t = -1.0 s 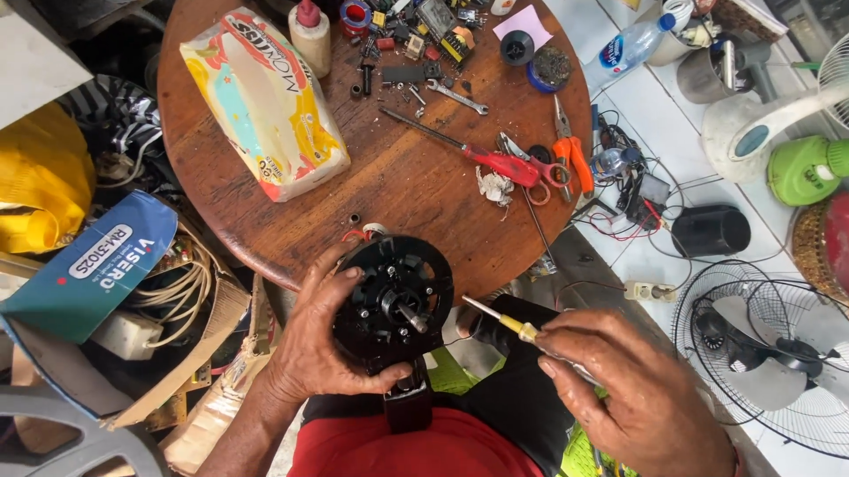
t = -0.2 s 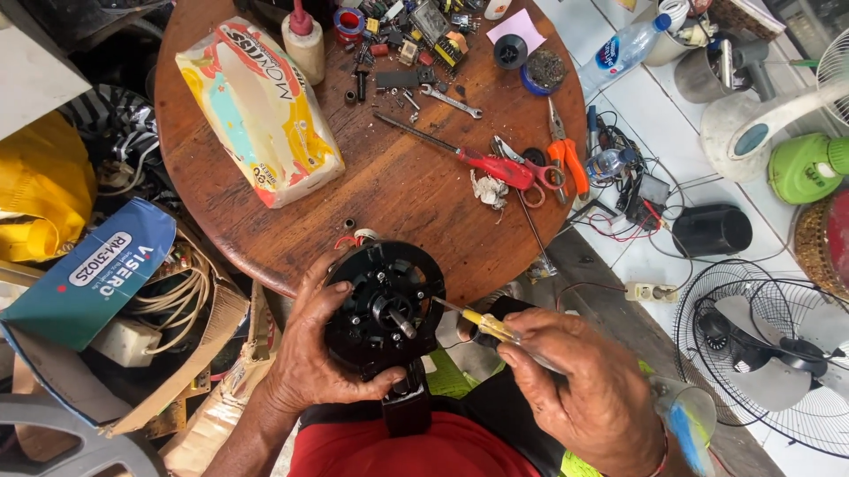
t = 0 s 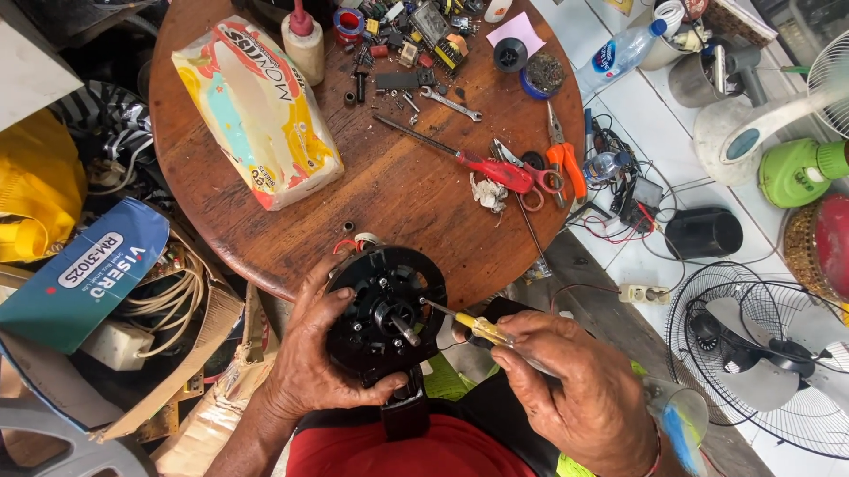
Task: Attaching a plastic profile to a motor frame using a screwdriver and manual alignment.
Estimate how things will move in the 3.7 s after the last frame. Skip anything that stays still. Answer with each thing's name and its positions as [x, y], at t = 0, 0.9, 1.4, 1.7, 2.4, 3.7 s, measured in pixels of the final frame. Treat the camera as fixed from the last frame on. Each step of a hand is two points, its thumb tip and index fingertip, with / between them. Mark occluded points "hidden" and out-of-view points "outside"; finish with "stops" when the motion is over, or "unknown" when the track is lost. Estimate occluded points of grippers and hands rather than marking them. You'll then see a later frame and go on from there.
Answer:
yellow and clear screwdriver: [486, 329] [477, 325] [460, 327] [465, 322] stops
right hand: [498, 356]/[518, 344] [479, 362]/[500, 335] [490, 385]/[459, 357] [488, 353]/[476, 332] [504, 366]/[475, 339] [485, 341]/[492, 329]

